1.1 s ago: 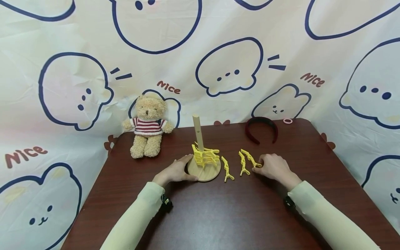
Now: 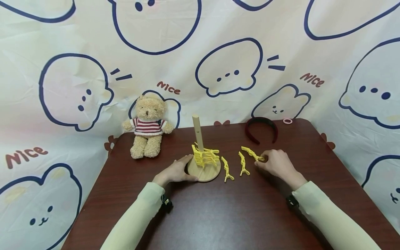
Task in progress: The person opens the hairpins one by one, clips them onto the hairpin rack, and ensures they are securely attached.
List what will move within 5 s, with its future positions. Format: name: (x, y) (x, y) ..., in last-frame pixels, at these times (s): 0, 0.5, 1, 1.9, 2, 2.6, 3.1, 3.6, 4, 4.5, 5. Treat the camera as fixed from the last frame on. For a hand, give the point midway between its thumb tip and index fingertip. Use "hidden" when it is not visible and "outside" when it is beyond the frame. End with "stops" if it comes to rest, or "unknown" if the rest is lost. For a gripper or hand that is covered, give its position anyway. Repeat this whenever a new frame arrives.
yellow hair clip: (252, 154) (246, 149) (238, 145) (219, 143) (217, 143) (208, 144) (204, 144) stops
right hand: (255, 161) (248, 157) (242, 153) (223, 150) (221, 150) (214, 150) (210, 149) (208, 150) (207, 150) (209, 151) (213, 151)

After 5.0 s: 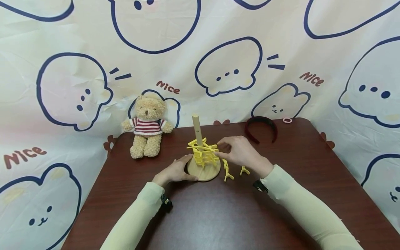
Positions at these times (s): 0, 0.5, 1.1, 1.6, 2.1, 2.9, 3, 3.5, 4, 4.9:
yellow hair clip: (243, 169) (243, 169) (243, 162) (243, 161) (241, 160) (240, 155) (240, 153) (236, 145) (230, 137) (217, 140)
right hand: (213, 151) (227, 157) (237, 167) (239, 173) (240, 171) (243, 163) (243, 161) (239, 152) (235, 146) (224, 146)

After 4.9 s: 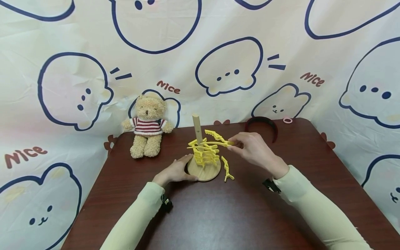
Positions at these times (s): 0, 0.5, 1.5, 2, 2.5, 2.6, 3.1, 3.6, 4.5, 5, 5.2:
yellow hair clip: (217, 140) (211, 140) (204, 139) stops
right hand: (224, 146) (217, 146) (209, 144) (208, 144) (208, 144) (208, 144) (208, 144) (213, 148) (223, 173) (225, 176) (227, 174)

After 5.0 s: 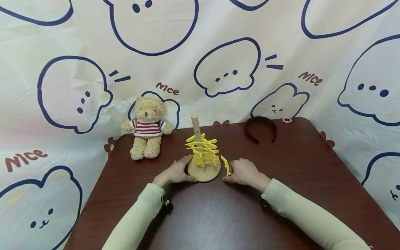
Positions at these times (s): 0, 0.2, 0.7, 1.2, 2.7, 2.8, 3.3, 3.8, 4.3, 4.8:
yellow hair clip: (227, 167) (227, 164) (229, 162) (232, 151) (220, 132) (218, 133) (209, 135) (203, 135) (201, 134) (198, 134)
right hand: (225, 177) (227, 174) (232, 171) (234, 158) (226, 138) (224, 139) (215, 139) (209, 139) (206, 138) (205, 139)

